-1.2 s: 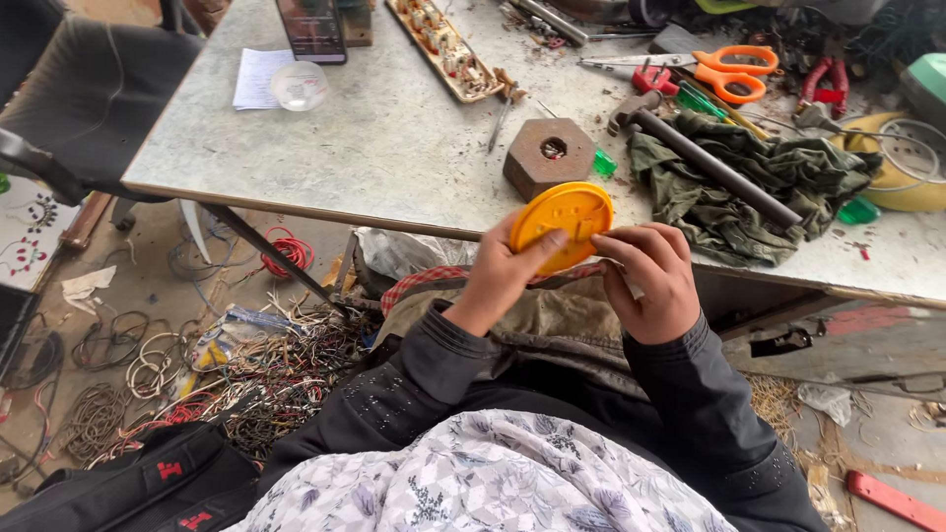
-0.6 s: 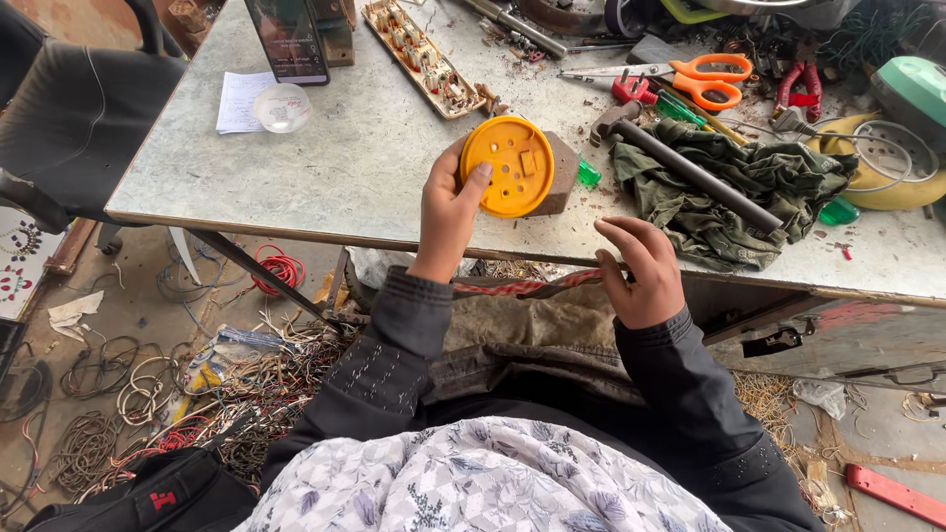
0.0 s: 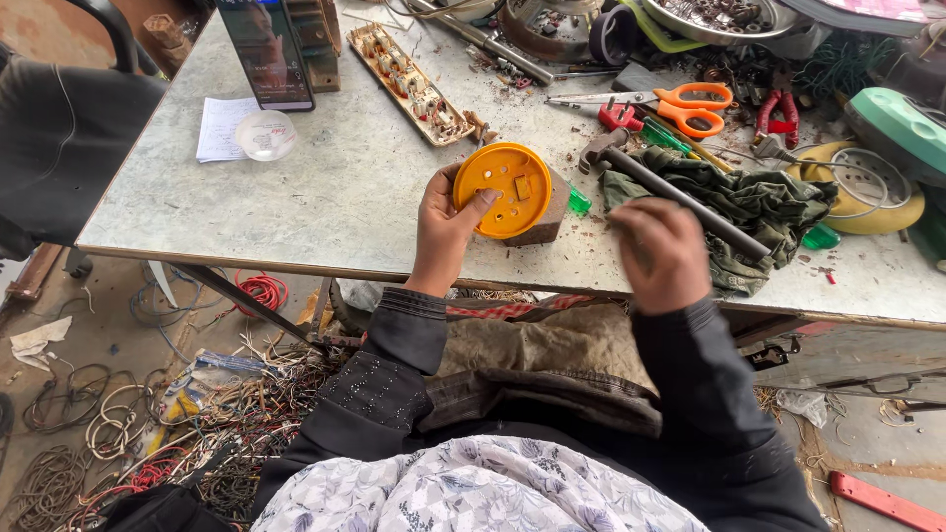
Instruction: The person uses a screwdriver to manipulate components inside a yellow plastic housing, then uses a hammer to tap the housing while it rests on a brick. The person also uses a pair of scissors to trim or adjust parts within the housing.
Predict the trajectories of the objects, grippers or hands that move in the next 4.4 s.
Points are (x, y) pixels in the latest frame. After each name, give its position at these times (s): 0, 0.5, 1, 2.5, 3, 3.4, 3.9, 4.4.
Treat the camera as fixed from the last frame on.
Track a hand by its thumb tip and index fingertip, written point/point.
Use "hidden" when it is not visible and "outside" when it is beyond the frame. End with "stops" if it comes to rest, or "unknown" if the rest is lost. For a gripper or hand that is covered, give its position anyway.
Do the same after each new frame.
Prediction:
round yellow plastic housing: (503, 191) (474, 189) (441, 182) (427, 319) (428, 316) (429, 326) (435, 322) (425, 331)
orange-handled scissors: (647, 98) (642, 93) (676, 95) (549, 388) (547, 391) (549, 393) (548, 402) (542, 395)
left hand: (488, 192)/(476, 169) (453, 186)/(448, 169) (397, 176)/(422, 154) (369, 346)/(431, 232) (390, 342)/(428, 234) (388, 358)/(432, 241) (435, 361)/(435, 258) (384, 351)/(407, 250)
right hand: (620, 237)/(616, 215) (679, 103)/(672, 85) (703, 108)/(700, 69) (604, 441)/(560, 392) (587, 456)/(561, 389) (591, 459)/(564, 389) (590, 466)/(559, 395) (557, 453)/(559, 375)

